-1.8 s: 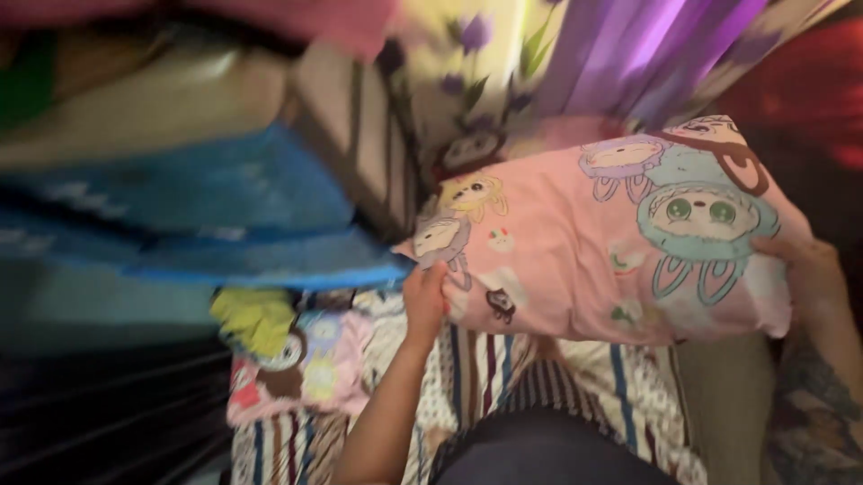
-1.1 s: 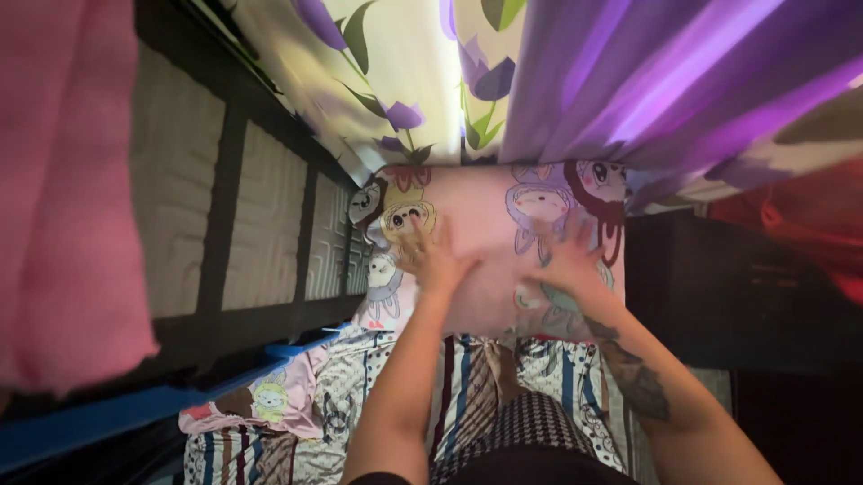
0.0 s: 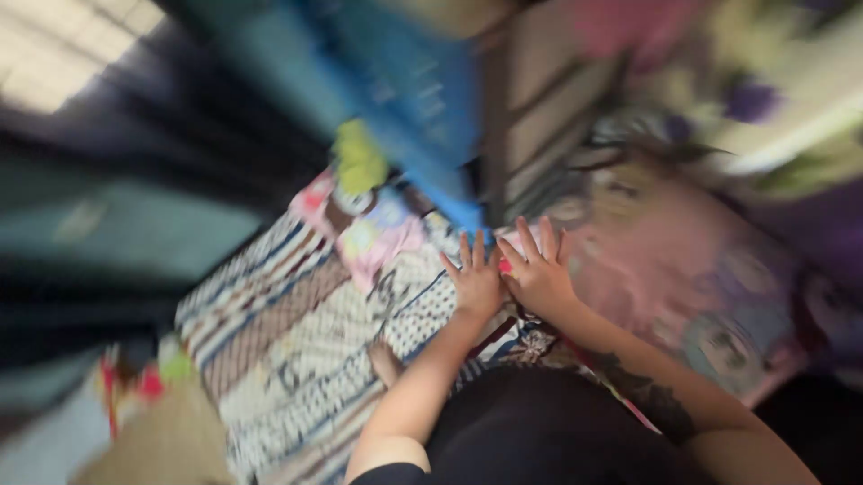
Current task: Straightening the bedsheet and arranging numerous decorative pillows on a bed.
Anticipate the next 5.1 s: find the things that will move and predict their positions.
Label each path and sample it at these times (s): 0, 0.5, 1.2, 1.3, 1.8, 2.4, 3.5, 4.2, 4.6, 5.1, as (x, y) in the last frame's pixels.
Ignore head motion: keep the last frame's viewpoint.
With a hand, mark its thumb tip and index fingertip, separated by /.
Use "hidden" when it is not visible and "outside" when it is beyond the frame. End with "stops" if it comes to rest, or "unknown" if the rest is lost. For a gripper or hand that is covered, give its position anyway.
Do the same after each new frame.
pink pillow with brown monster character: (361, 222) (361, 222) (361, 222) (361, 222) (355, 229) (335, 222) (717, 364) (650, 295) stops
left hand: (503, 287)/(498, 245) (352, 320)/(313, 290) (297, 276)/(278, 250) (307, 272)/(290, 249) (325, 274)/(311, 260) (263, 271)/(284, 267) (580, 207)/(584, 170) (659, 263)/(659, 217) (657, 260)/(661, 214) (542, 289)/(556, 248)
right hand: (509, 279)/(502, 240) (372, 316)/(351, 291) (316, 278)/(309, 255) (329, 274)/(325, 254) (363, 267)/(366, 273) (333, 201)/(328, 203) outside (683, 288)/(746, 276) (682, 288)/(746, 275) (551, 287)/(568, 250)

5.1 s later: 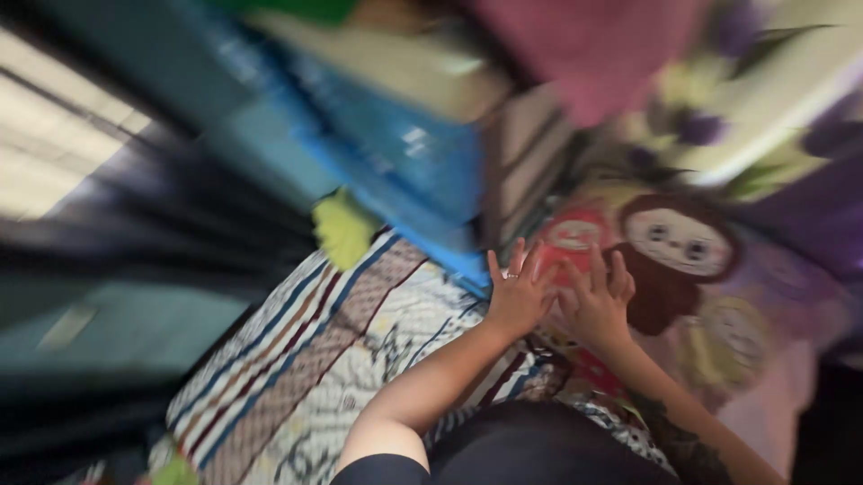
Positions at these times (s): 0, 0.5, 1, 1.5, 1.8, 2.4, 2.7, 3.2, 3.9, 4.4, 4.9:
blue and yellow school bus cushion: (343, 226) (343, 226) (343, 226) (343, 226) (343, 226) (339, 233) (293, 259) (339, 340) outside outside (720, 315)
left hand: (551, 299)/(557, 259) (348, 331)/(320, 301) (269, 334)/(241, 302) (283, 281)/(267, 256) (298, 260)/(285, 240) (317, 252)/(306, 246) (268, 238)/(259, 232) (246, 251)/(252, 232) (503, 363)/(511, 340) (612, 411)/(608, 380) (692, 216)/(653, 156)
right hand: (560, 294)/(568, 259) (371, 333)/(353, 304) (277, 332)/(262, 306) (299, 270)/(294, 250) (332, 254)/(335, 240) (338, 243)/(337, 243) (329, 277)/(329, 288) (403, 366)/(419, 334) outside outside outside

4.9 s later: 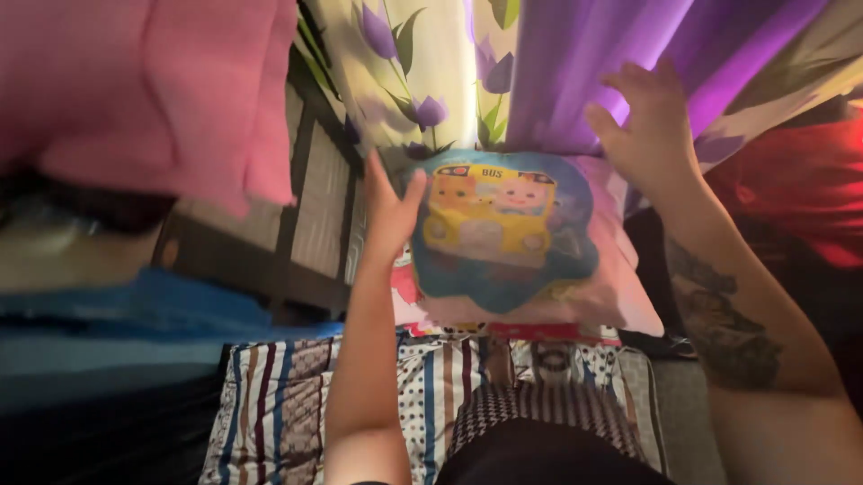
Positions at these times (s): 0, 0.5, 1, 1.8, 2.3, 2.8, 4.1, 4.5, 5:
blue and yellow school bus cushion: (502, 229) (496, 229) (496, 229) (496, 229) (496, 229) (496, 229) (496, 229) (496, 229) (485, 239)
red ladybug plush pillow: (796, 182) (796, 182) (796, 182) (851, 189) outside outside (759, 255) stops
left hand: (424, 174)/(369, 147) (501, 234)/(483, 208) (487, 225)/(466, 198) (655, 243)/(645, 212) (711, 234)/(705, 220) (761, 242)/(763, 240) (760, 254)/(745, 212) (740, 263)/(734, 214) (426, 235)/(398, 226)
right hand: (599, 104)/(615, 69) (500, 223)/(508, 197) (524, 219)/(537, 190) (777, 142)/(805, 164) outside unknown

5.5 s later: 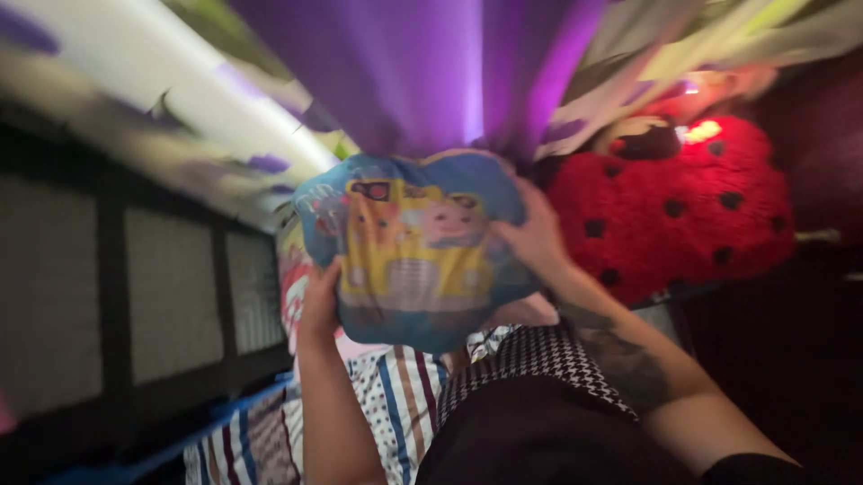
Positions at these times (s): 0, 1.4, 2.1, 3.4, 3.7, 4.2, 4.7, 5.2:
blue and yellow school bus cushion: (415, 249) (700, 171) stops
left hand: (341, 261)/(341, 248) (641, 209)/(613, 167) outside outside outside outside outside outside
right hand: (498, 225)/(516, 177) (659, 199)/(663, 154) outside outside outside outside outside outside

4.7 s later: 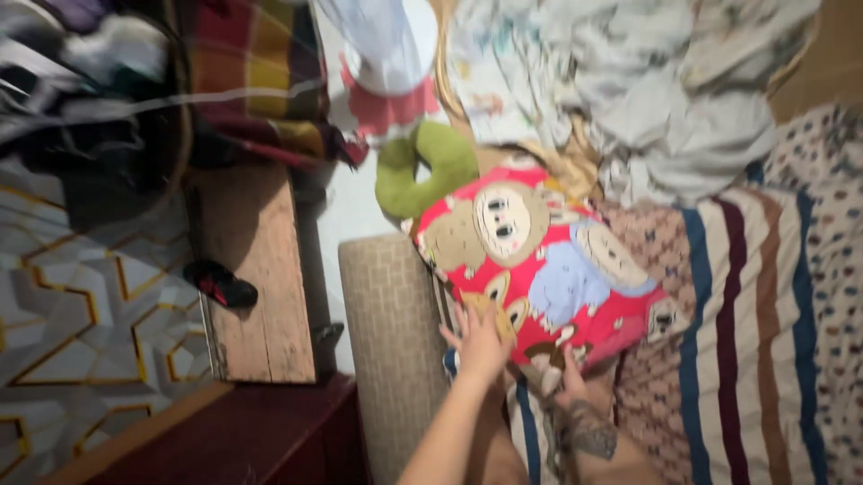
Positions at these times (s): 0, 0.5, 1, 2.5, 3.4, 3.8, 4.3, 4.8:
red cartoon character pillow: (542, 269) (624, 337) outside outside outside outside hidden hidden
left hand: (515, 343)/(491, 304) (461, 362)/(479, 359) outside outside outside unknown
right hand: (568, 344)/(540, 349) (647, 395)/(622, 384) outside outside outside unknown

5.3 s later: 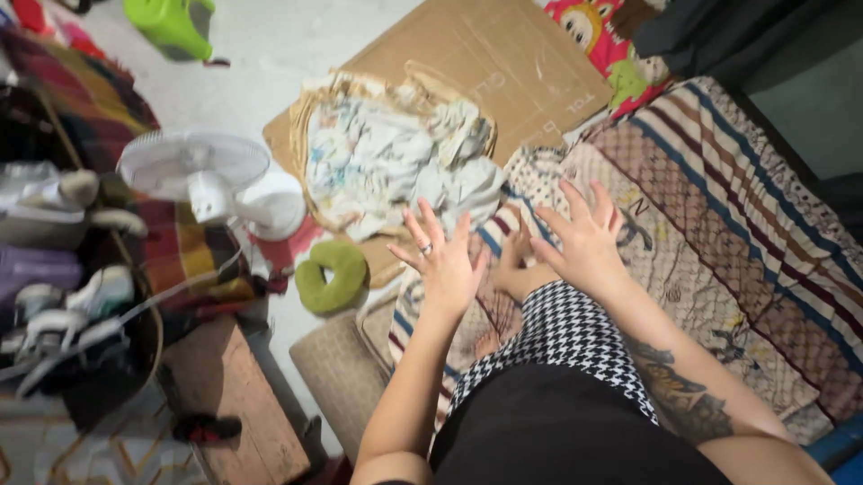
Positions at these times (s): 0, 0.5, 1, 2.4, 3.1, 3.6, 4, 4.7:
left hand: (487, 255)/(467, 215) (548, 61)/(543, 9) outside outside outside outside outside (589, 4)/(580, 16)
right hand: (537, 244)/(539, 214) (596, 58)/(606, 27) outside outside outside outside outside outside/(602, 10)

